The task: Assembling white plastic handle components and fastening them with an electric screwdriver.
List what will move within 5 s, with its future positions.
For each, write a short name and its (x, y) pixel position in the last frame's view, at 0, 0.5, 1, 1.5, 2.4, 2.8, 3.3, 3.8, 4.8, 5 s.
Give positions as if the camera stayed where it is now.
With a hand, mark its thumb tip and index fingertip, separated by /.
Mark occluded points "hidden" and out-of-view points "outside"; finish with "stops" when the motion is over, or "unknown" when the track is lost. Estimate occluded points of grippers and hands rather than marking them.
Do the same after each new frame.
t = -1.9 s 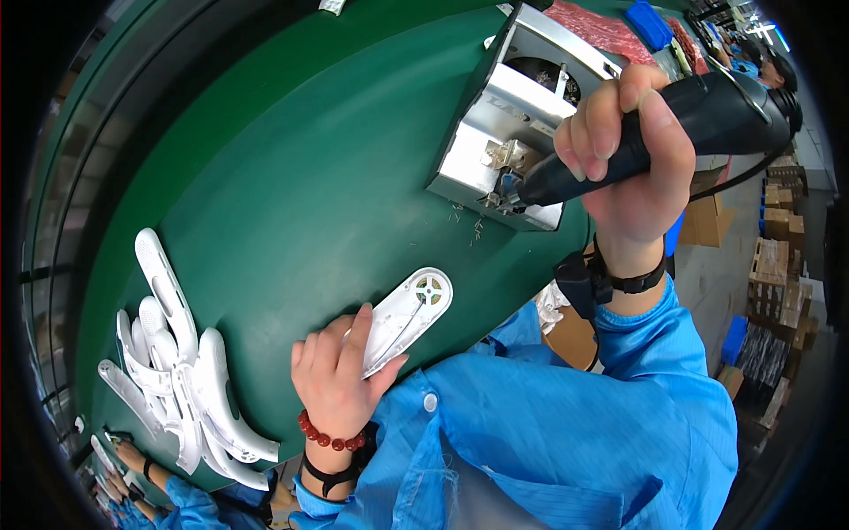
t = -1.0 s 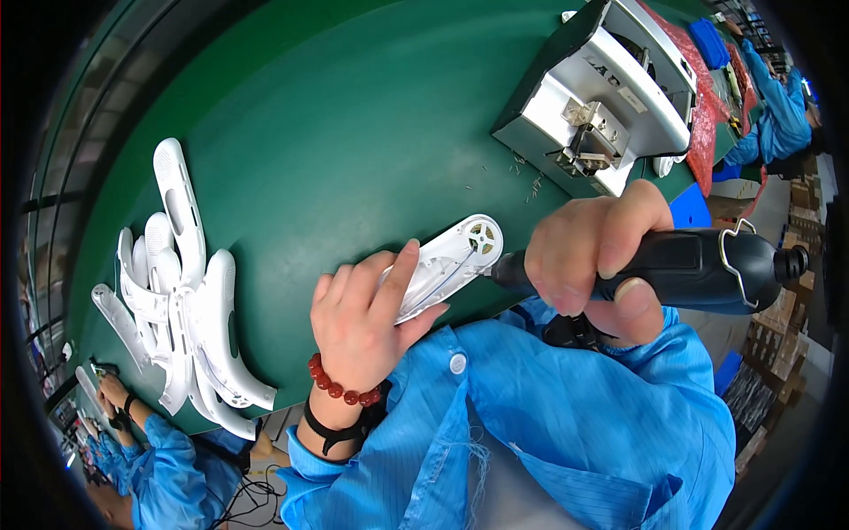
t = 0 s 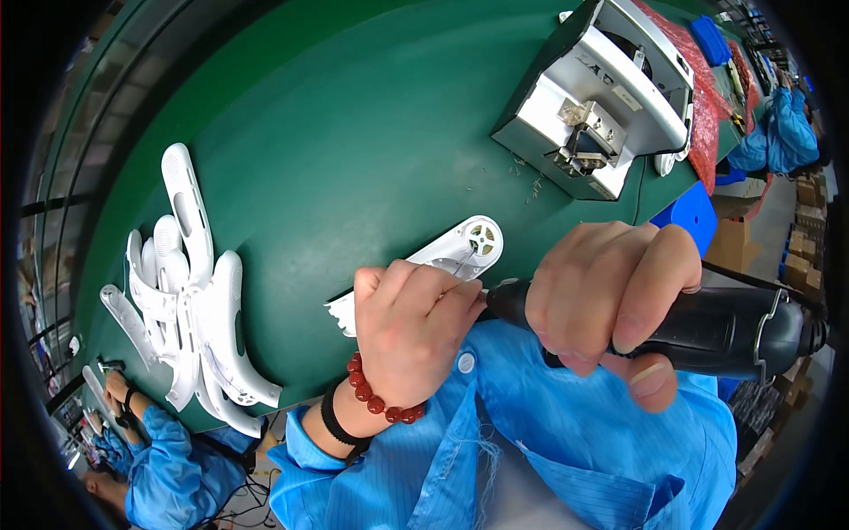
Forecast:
black electric screwdriver: (657, 322) (647, 272) (662, 308) (756, 177) (630, 239) (615, 235) (604, 236) (652, 255) (630, 261) (627, 252)
white plastic handle shell: (424, 269) (429, 269) (436, 267) (441, 270) (437, 275) (436, 275) (436, 274) (443, 275) stops
left hand: (469, 311)/(470, 292) (459, 298)/(438, 236) (461, 296)/(444, 235) (436, 317)/(400, 246) (459, 308)/(426, 247) (460, 309)/(428, 246) (460, 308)/(430, 244) (467, 308)/(454, 259) (467, 307)/(436, 242) (470, 304)/(439, 242)
right hand: (637, 402)/(638, 327) (631, 307)/(622, 253) (570, 359)/(580, 306) (763, 168)/(743, 142) (615, 272)/(592, 213) (598, 268)/(578, 211) (564, 266)/(556, 218) (702, 289)/(672, 225) (609, 291)/(592, 228) (602, 279)/(585, 219)

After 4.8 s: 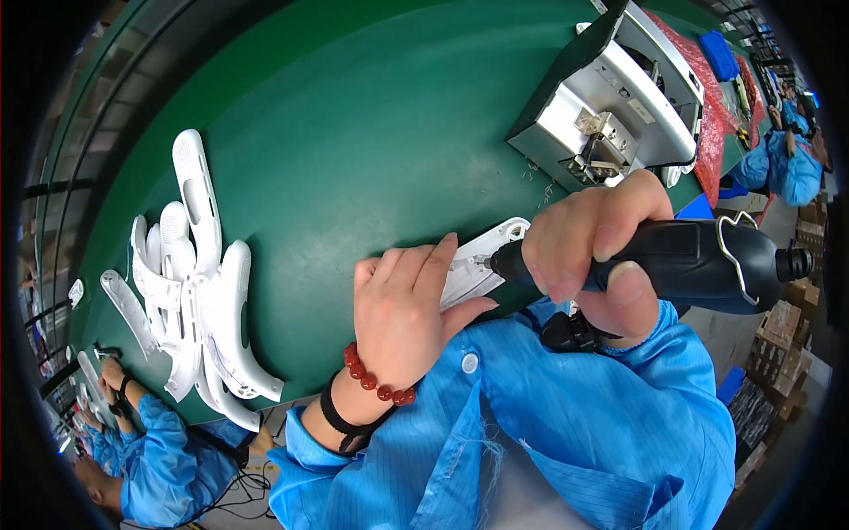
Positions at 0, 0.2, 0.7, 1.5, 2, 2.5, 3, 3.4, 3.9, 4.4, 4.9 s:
black electric screwdriver: (650, 260) (648, 251) (650, 243) (546, 181) (386, 132) stops
white plastic handle shell: (459, 273) (460, 273) (446, 270) outside stops
bunch of white plastic handle shells: (199, 309) (199, 309) (199, 309) (199, 309) (208, 306) (207, 292) (213, 288) (185, 281) hidden (715, 302) (578, 252)
white plastic handle shell: (198, 196) (198, 196) (198, 196) (198, 196) (198, 196) (161, 188) (194, 184) stops
left hand: (477, 307)/(450, 241) (481, 305)/(454, 241) (469, 297)/(447, 238) (193, 137)/(167, 130) (144, 258)/(153, 266) (192, 281)/(171, 285) (210, 306)/(181, 290) (202, 300)/(199, 264) (60, 296)/(79, 192) (715, 335)/(733, 270) (581, 261)/(579, 247)
right hand: (630, 288)/(611, 229) (623, 276)/(605, 221) (567, 272)/(560, 217) (551, 136)/(511, 142) (187, 226)/(224, 147) (184, 193)/(192, 160) (248, 303)/(268, 307) (208, 308)/(213, 282) unknown

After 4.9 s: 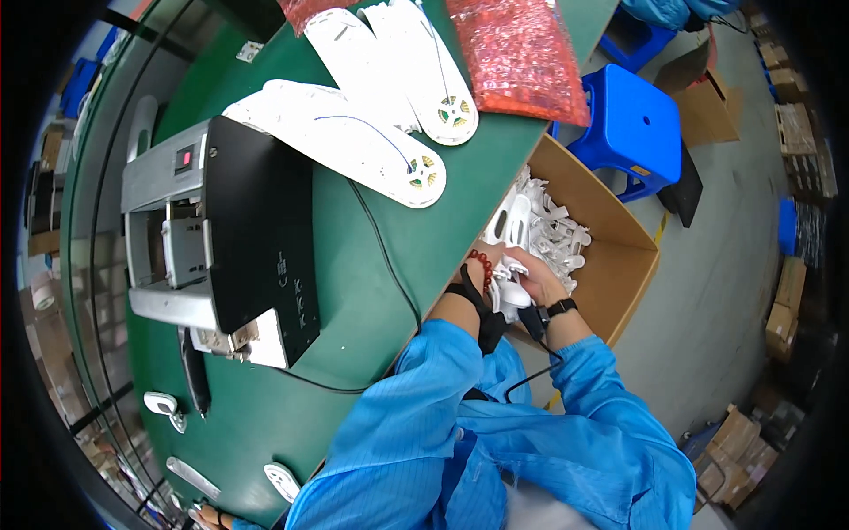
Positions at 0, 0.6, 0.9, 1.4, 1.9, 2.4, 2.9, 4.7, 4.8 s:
black electric screwdriver: (194, 368) (194, 368) (194, 368) (194, 368) (194, 368) (183, 363) (168, 485) (114, 492) (115, 492)
white plastic handle shell: (163, 407) (163, 407) (163, 407) (163, 407) (163, 407) (167, 400) (208, 425) (235, 408) (235, 409)
white plastic handle shell: (283, 482) (283, 482) (283, 482) (294, 471) (253, 451) (277, 463) stops
left hand: (517, 255)/(510, 239) (540, 260)/(538, 258) (562, 409)/(578, 373) (322, 471)/(274, 468) (284, 445)/(250, 425) (187, 408)/(174, 390) (196, 439)/(198, 418) (259, 421)/(215, 401) (259, 422)/(215, 402)
right hand: (507, 250)/(499, 249) (489, 241)/(498, 242) (514, 206)/(506, 223) (474, 227)/(473, 224) (405, 417)/(422, 406) (159, 322)/(177, 300) (175, 462)/(148, 475) (138, 442)/(136, 405) (138, 441)/(137, 404)

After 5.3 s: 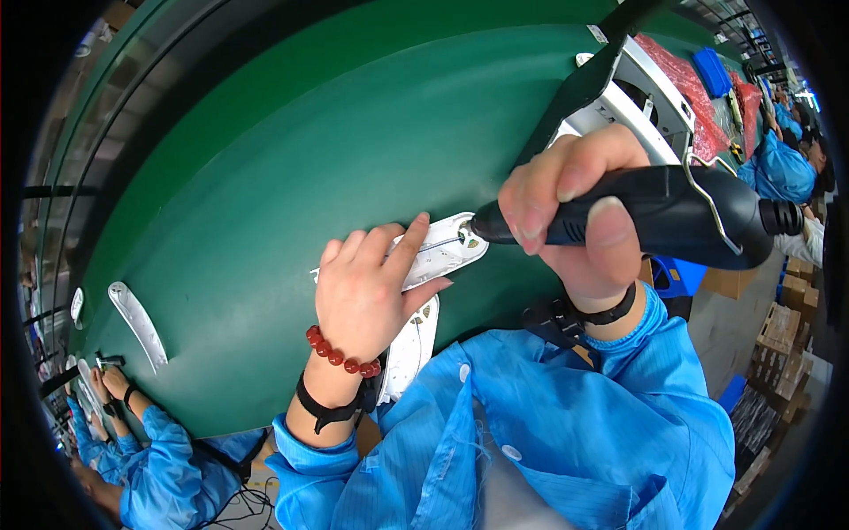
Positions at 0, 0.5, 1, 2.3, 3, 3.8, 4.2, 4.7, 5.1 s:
black electric screwdriver: (637, 215) (605, 172) (595, 170) (744, 208) (738, 204) (626, 246) (596, 231) (572, 244) (567, 267)
white plastic handle shell: (414, 254) (414, 253) hidden (438, 240) (445, 240) (411, 248) (394, 250) (378, 256) (388, 265)
right hand: (593, 209)/(573, 179) (544, 163)/(534, 149) (543, 160)/(531, 147) (719, 179)/(718, 162) (710, 175)/(713, 157) (587, 250)/(577, 207) (550, 230)/(556, 196) (537, 238)/(539, 205) (570, 248)/(559, 229)

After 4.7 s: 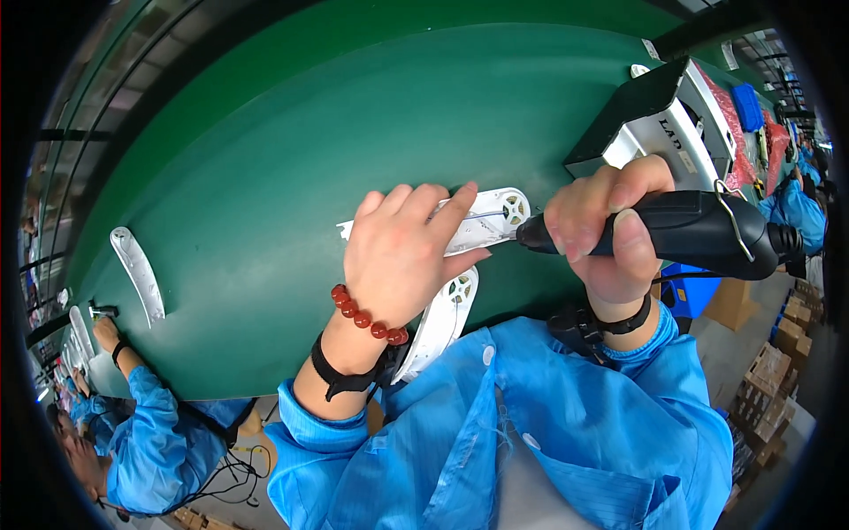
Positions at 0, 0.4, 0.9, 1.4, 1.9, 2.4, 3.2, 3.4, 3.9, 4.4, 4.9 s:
black electric screwdriver: (657, 231) (651, 242) (772, 247) (772, 239) (754, 226) (658, 190) (676, 157) (762, 229) (766, 229) (743, 221) (669, 280)
white plastic handle shell: (448, 223) (458, 229) (491, 219) (505, 219) (485, 223) (455, 228) (464, 222) (411, 57) outside stops
white plastic handle shell: (439, 325) (439, 325) (439, 325) (439, 325) (439, 325) (439, 325) (439, 325) (439, 325) (439, 325) (448, 295) (434, 292)
left hand: (468, 256)/(471, 191) (493, 254)/(489, 191) (459, 261)/(465, 191) (458, 262)/(470, 192) (456, 257)/(455, 193) (471, 261)/(462, 202) (473, 255)/(461, 194) (406, 99)/(380, 46) (424, 336)/(396, 283) (440, 291)/(453, 255) (477, 319)/(455, 259)
right hand: (624, 222)/(622, 194) (645, 237)/(629, 221) (775, 233)/(772, 214) (770, 221)/(768, 202) (734, 199)/(728, 190) (590, 180)/(590, 147) (596, 146)/(589, 121) (803, 247)/(793, 206) (761, 213)/(757, 196) (711, 194)/(715, 184) (604, 291)/(605, 239)

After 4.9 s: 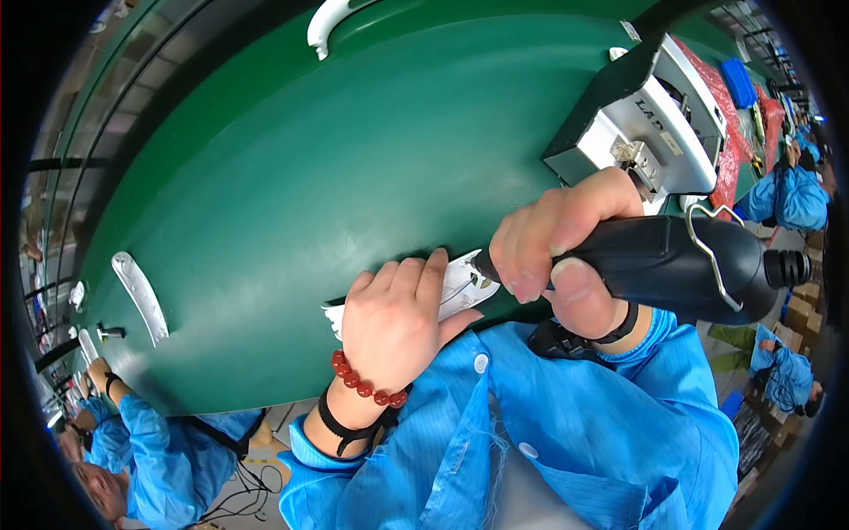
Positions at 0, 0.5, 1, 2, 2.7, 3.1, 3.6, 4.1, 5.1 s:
black electric screwdriver: (639, 262) (616, 227) (762, 212) (737, 216) (658, 271) (663, 280) (760, 216) (754, 205) (618, 250)
white plastic handle shell: (422, 291) (426, 293) (430, 294) (455, 275) (448, 275) (452, 274) (459, 278) (457, 278) (442, 280)
left hand: (466, 316)/(439, 257) (469, 311)/(443, 259) (459, 320)/(435, 257) (465, 307)/(458, 243) (464, 305)/(462, 244) (471, 304)/(466, 241) (465, 308)/(456, 244) (466, 308)/(455, 245) (476, 301)/(446, 254)
right hand: (566, 278)/(569, 225) (523, 236)/(534, 211) (773, 195)/(766, 182) (726, 197)/(720, 179) (626, 292)/(617, 248) (593, 300)/(598, 260) (770, 200)/(767, 184) (750, 183)/(748, 167) (548, 272)/(549, 221)

